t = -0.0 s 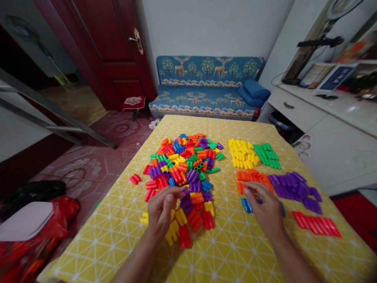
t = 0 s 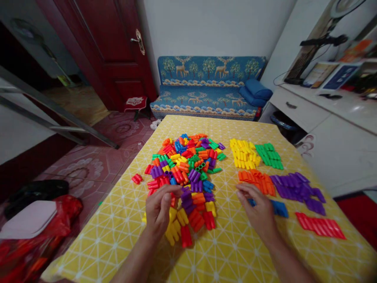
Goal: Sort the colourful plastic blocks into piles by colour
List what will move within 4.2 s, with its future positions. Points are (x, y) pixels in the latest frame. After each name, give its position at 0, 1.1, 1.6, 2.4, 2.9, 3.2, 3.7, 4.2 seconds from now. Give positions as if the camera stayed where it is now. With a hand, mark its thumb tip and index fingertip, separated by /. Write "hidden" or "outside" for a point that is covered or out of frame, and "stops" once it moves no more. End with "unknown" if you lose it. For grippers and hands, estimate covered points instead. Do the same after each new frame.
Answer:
purple plastic block: (157, 172) (162, 164) (180, 164) (185, 178) hidden hidden hidden hidden
blue plastic block: (164, 204) (164, 204) (164, 204) (164, 204) (204, 189) (211, 190) (224, 183) (218, 181)
red plastic block: hidden hidden hidden hidden (191, 182) (197, 189) (189, 178) (212, 196)
red plastic block: hidden hidden hidden hidden (183, 176) (189, 185) (178, 177) (194, 188)
left hand: (169, 192)/(180, 190) (167, 160)/(169, 157) (169, 159)/(174, 152) (167, 191)/(173, 174) (185, 182)/(192, 172) (194, 188)/(197, 183) (185, 178)/(184, 175) (194, 188)/(196, 186)
right hand: (242, 192)/(239, 188) (219, 199)/(215, 196) (219, 199)/(215, 197) (201, 223)/(199, 196) (208, 205)/(210, 185) (208, 192)/(207, 183) (222, 185)/(222, 180) (210, 196)/(209, 189)

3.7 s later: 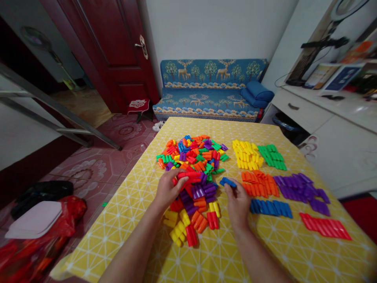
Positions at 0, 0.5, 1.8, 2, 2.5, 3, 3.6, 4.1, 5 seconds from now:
red plastic block: (194, 178) (217, 195) (226, 208) (240, 219) (346, 256) (344, 252) (341, 246) stops
red plastic block: (183, 177) (199, 188) (193, 183) (193, 183) (194, 182) (194, 183) (195, 194) (200, 196) (300, 251)
left hand: (189, 178)/(188, 176) (199, 188)/(201, 186) (196, 190)/(201, 184) (194, 189)/(201, 185) (193, 187)/(200, 184) (193, 187)/(200, 185) (194, 186)/(194, 185) (191, 188)/(197, 177) (192, 186)/(196, 186)
right hand: (226, 185)/(225, 181) (214, 195)/(212, 189) (226, 211)/(217, 200) (240, 221)/(232, 209) (338, 251)/(342, 247) (301, 220)/(302, 216) (200, 204)/(198, 190) (205, 195)/(202, 192) (300, 259)/(290, 243)

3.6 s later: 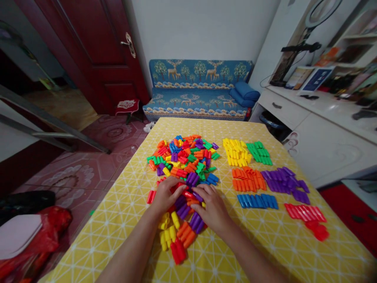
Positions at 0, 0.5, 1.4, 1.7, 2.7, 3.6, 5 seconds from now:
red plastic block: (187, 194) (192, 196) (285, 240) (302, 227) stops
purple plastic block: (197, 222) (197, 222) (197, 222) (197, 222) (206, 225) (292, 195) hidden
left hand: (186, 186)/(186, 185) (183, 188)/(189, 176) (184, 187)/(188, 186) stops
right hand: (193, 203)/(191, 190) (197, 194)/(194, 191) (286, 247)/(277, 233) (305, 242)/(293, 230) (210, 228)/(200, 220) (289, 198)/(291, 194) (268, 180)/(265, 173)

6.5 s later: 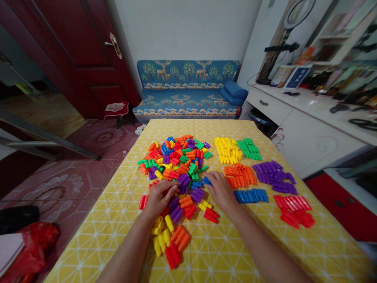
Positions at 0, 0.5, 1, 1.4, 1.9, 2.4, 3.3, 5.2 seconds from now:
blue plastic block: (207, 181) (242, 219) (241, 211) (244, 210) stops
blue plastic block: (198, 185) (198, 185) (198, 185) (195, 186) (195, 186) (203, 182) (260, 211) (257, 209)
purple plastic block: (197, 194) (197, 194) (197, 194) (197, 194) (197, 194) (197, 194) (197, 194) (310, 181)
right hand: (210, 184)/(204, 174) (250, 224)/(239, 213) (236, 212)/(230, 202) (193, 189)/(192, 179) (194, 189)/(190, 180) (202, 186)/(202, 175) (261, 215)/(260, 207) (310, 178)/(315, 176)

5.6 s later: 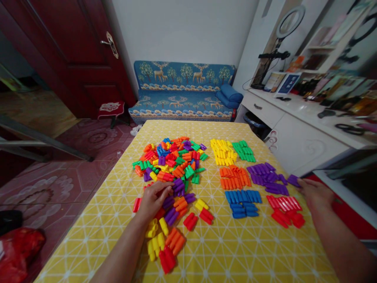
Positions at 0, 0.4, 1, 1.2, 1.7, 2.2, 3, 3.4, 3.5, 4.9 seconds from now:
purple plastic block: (295, 180) (288, 177) (276, 172) (276, 172) (276, 172) (276, 172) hidden hidden hidden hidden
purple plastic block: (178, 186) (178, 186) (178, 186) (178, 186) (180, 190) (299, 183) (288, 188) (286, 187) (286, 187) (290, 190)

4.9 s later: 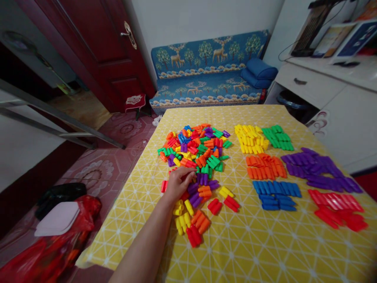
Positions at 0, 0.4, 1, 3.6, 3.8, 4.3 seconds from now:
green plastic block: (213, 163) (213, 163) (213, 163) (213, 163) (216, 199) (261, 147)

